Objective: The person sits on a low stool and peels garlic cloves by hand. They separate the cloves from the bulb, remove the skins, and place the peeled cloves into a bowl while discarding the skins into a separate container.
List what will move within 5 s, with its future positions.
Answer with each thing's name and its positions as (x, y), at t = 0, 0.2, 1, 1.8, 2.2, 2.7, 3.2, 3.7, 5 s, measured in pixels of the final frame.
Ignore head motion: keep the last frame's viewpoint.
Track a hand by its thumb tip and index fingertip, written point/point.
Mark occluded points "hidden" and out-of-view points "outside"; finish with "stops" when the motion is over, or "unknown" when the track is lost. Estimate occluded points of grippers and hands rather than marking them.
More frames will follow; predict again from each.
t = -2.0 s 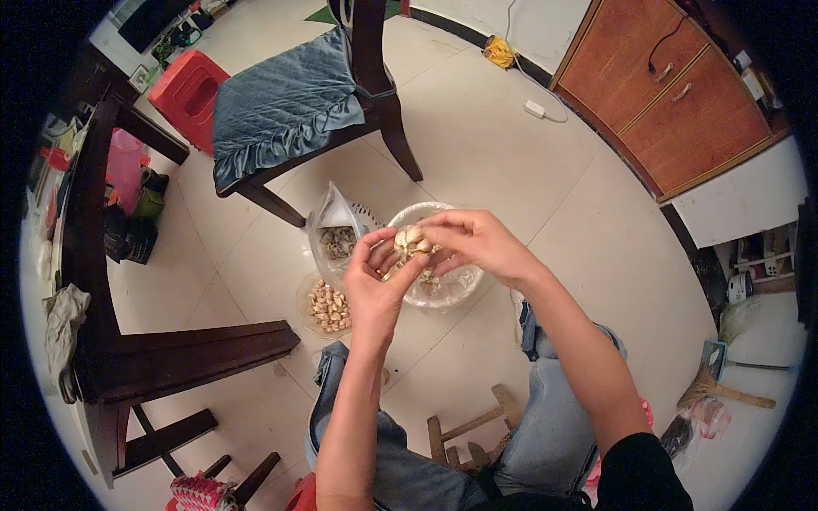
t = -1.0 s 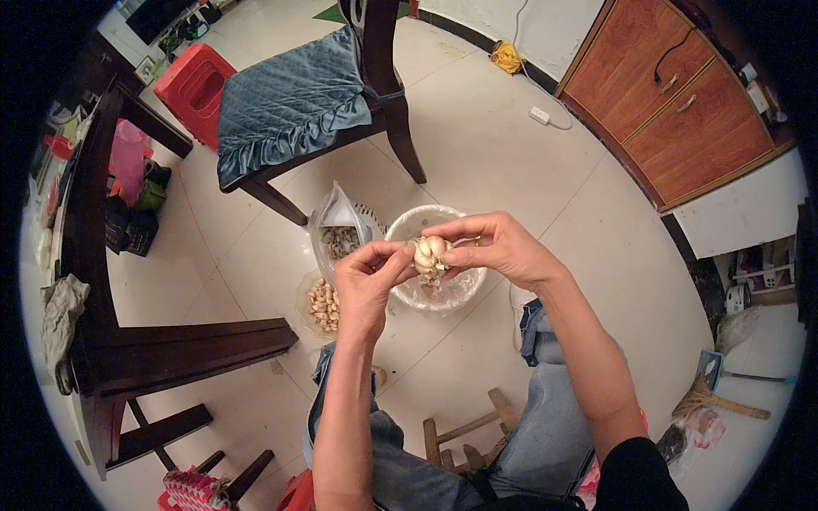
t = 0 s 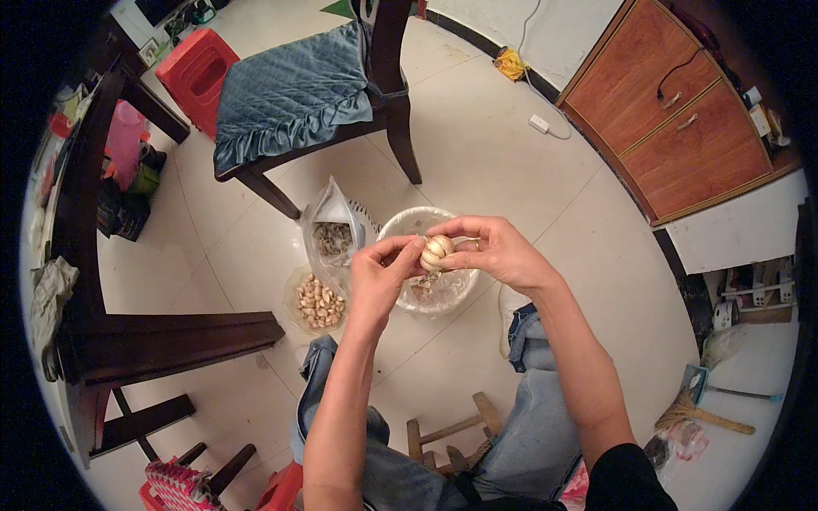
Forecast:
garlic bulb: (437, 252) (435, 252) (440, 229) (451, 225) (437, 241) (435, 235) (438, 232) (443, 241) (427, 229)
left hand: (420, 242)/(424, 240) (418, 239)/(422, 243) (431, 242)/(428, 241) (420, 256)/(422, 253) (420, 245)/(421, 243) (412, 243)/(414, 242) (413, 241)/(415, 238) (418, 247)/(420, 245) (425, 246)/(417, 223)
right hand: (446, 261)/(432, 236) (445, 259)/(432, 237) (455, 230)/(446, 218) (472, 216)/(452, 216) (452, 227)/(436, 224) (443, 228)/(432, 220) (442, 227)/(435, 216) (456, 229)/(440, 222) (445, 220)/(432, 212)

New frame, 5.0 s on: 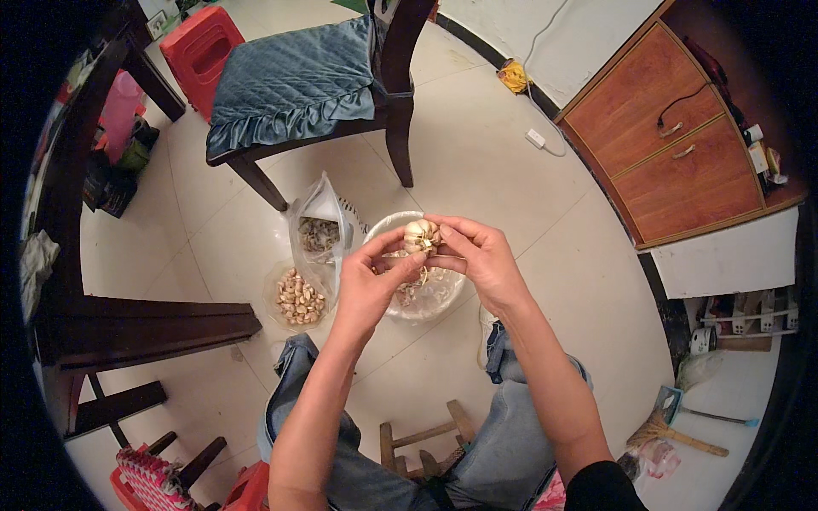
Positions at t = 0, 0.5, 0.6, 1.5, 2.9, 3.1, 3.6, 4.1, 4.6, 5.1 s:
garlic bulb: (422, 236) (415, 239) (417, 239) (433, 251) (409, 236) (407, 236) (421, 237) (427, 248) (413, 255) (404, 262)
left hand: (418, 254)/(411, 229) (413, 249)/(411, 225) (413, 248)/(414, 227) (438, 269)/(426, 233) (400, 239)/(408, 218) (400, 240)/(403, 223) (418, 242)/(408, 227) (412, 240)/(412, 239) (419, 251)/(408, 245) (421, 257)/(401, 252)
right hand: (442, 229)/(428, 220) (442, 239)/(433, 229) (444, 242)/(435, 230) (451, 243)/(445, 239) (446, 220)/(432, 216) (452, 218)/(437, 216) (454, 220)/(438, 231) (442, 241)/(439, 238) (432, 256)/(433, 252) (425, 262)/(427, 267)

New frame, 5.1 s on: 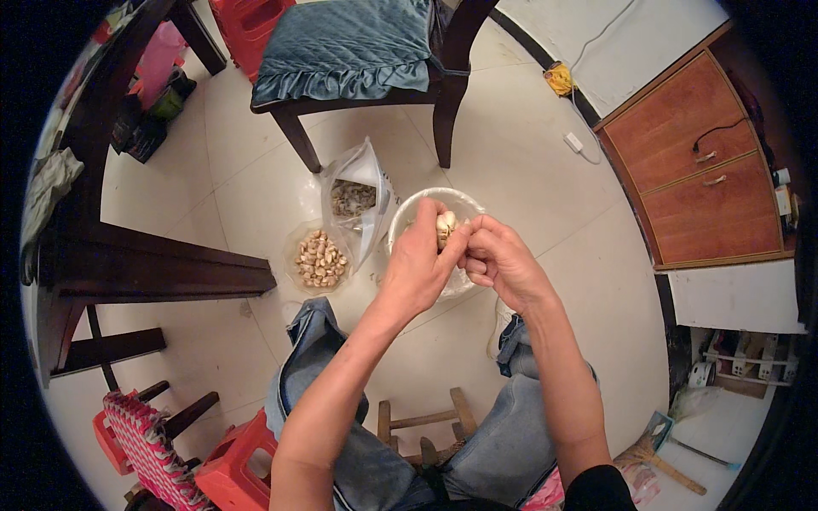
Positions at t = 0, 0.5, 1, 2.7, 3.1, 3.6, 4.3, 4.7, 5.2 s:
garlic bulb: (446, 229) (444, 221) (441, 218) (432, 211) (420, 216) (426, 222) (429, 233) stops
small cluster of garlic cloves: hidden hidden hidden (444, 235) (457, 219) (469, 213) (469, 227) (462, 230) (482, 222)
left hand: (464, 225)/(443, 218) (458, 216)/(446, 219) (445, 209)/(441, 213) (409, 196)/(435, 214) (406, 191)/(435, 215) (465, 221)/(457, 212) (460, 234)/(451, 223) (457, 233)/(454, 231) (458, 232)/(457, 229)
right hand: (467, 231)/(467, 237) (468, 229)/(468, 235) (461, 226)/(460, 233) (454, 230)/(441, 230) (477, 213)/(455, 209) (485, 208)/(472, 203) (464, 225)/(466, 222) (473, 216)/(455, 220) (472, 217)/(462, 217)

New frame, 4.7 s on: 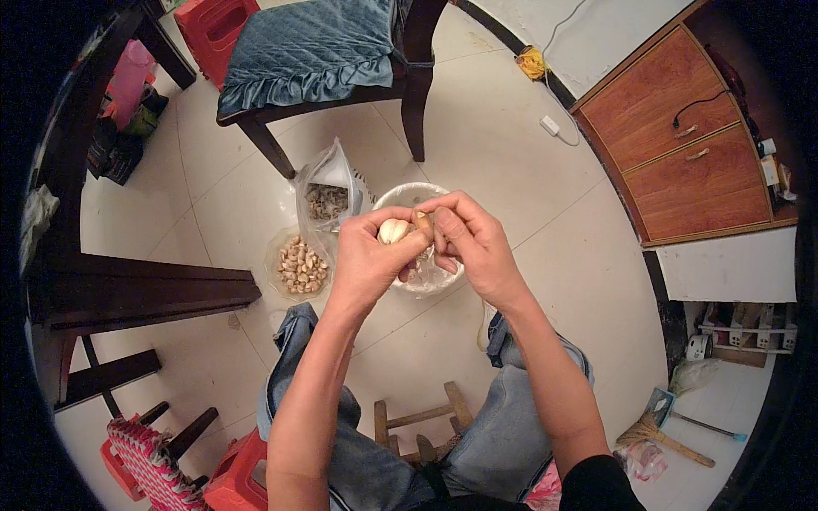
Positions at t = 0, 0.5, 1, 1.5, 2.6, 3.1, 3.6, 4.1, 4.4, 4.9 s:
garlic bulb: (395, 233) (395, 231) (393, 232) (403, 233) (426, 214) (408, 233) (422, 255) (407, 248) (384, 236) (361, 228)
small cluster of garlic cloves: (432, 226) (452, 216) (462, 218) (472, 220) hidden hidden hidden hidden (449, 224) (336, 284)
left hand: (427, 229)/(425, 227) (428, 228)/(428, 225) (423, 228)/(426, 229) (441, 227)/(434, 225) (456, 207)/(450, 217) (439, 222)/(441, 222) (428, 223)/(441, 226) (434, 226)/(440, 236) (410, 212)/(416, 218) (378, 204)/(386, 207)
right hand: (442, 211)/(424, 217) (440, 211)/(431, 213) (454, 203)/(439, 209) (444, 212)/(439, 216) (471, 188)/(466, 194) (457, 204)/(453, 214) (482, 200)/(460, 205) (449, 208)/(425, 223) (456, 197)/(441, 217) (324, 267)/(324, 267)

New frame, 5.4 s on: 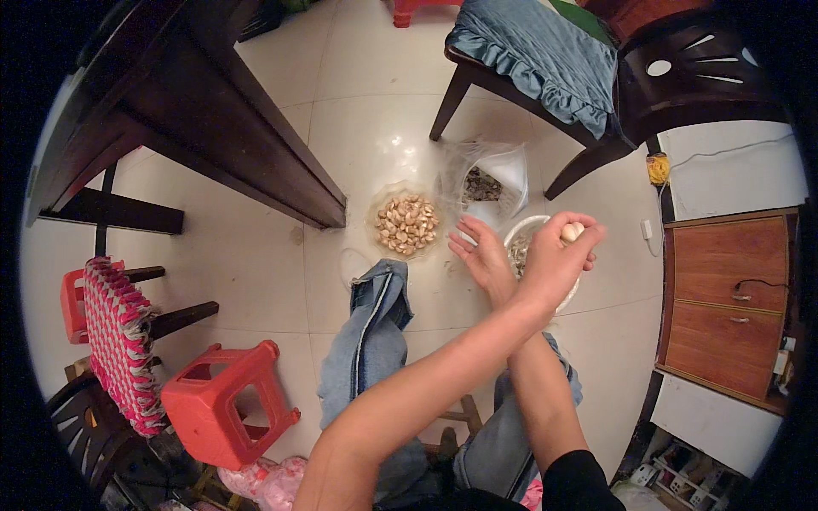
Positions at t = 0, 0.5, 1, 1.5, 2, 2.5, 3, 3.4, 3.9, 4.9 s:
garlic bulb: (573, 233) (579, 240) (600, 268) (599, 267) (592, 265) (591, 254) (593, 261) (613, 272) (608, 260) (606, 263)
left hand: (600, 228)/(595, 227) (588, 231)/(584, 218) (599, 244)/(604, 242) (612, 263)/(592, 264) (605, 255)/(593, 268) (589, 226)/(599, 255) (596, 230)/(604, 260) (616, 248)/(620, 262) (609, 243)/(601, 253) (606, 256)/(598, 253)
right hand: (470, 220)/(463, 217) (601, 250)/(585, 240) (614, 276)/(613, 258) (605, 282)/(615, 270) (602, 279)/(605, 269) (627, 271)/(614, 254) (630, 275)/(617, 273) (628, 274)/(614, 277) (623, 272)/(614, 267) (615, 273)/(608, 278)

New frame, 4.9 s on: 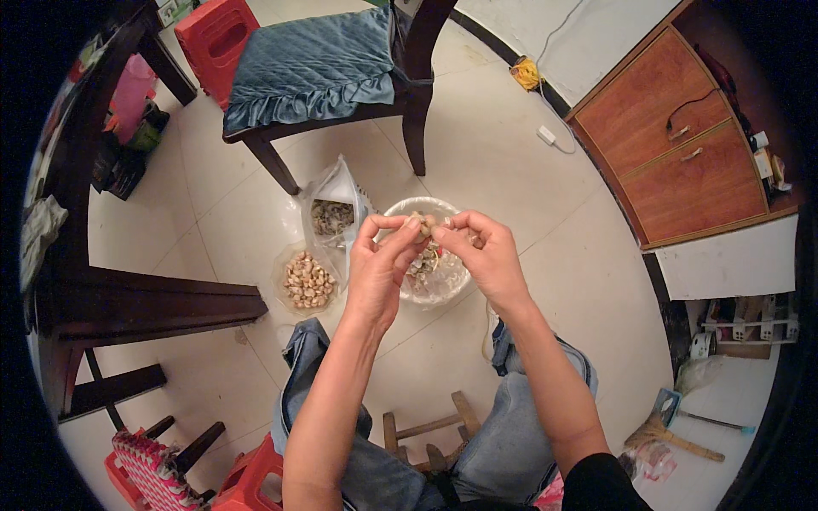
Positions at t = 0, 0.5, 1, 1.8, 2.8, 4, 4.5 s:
garlic bulb: (423, 226) (433, 227) (421, 224) (437, 236) (396, 215) (432, 230) (425, 236)
left hand: (411, 222)/(405, 223) (420, 222)/(415, 226) (402, 213)/(414, 216) (418, 222)/(429, 230) (376, 203)/(390, 210) (424, 224)/(428, 237) (410, 222)/(423, 237)
right hand: (440, 229)/(443, 236) (447, 233)/(453, 238) (457, 230)/(459, 233) (458, 218)/(459, 233) (331, 272)/(337, 255) (437, 229)/(446, 236) (447, 224)/(438, 231)

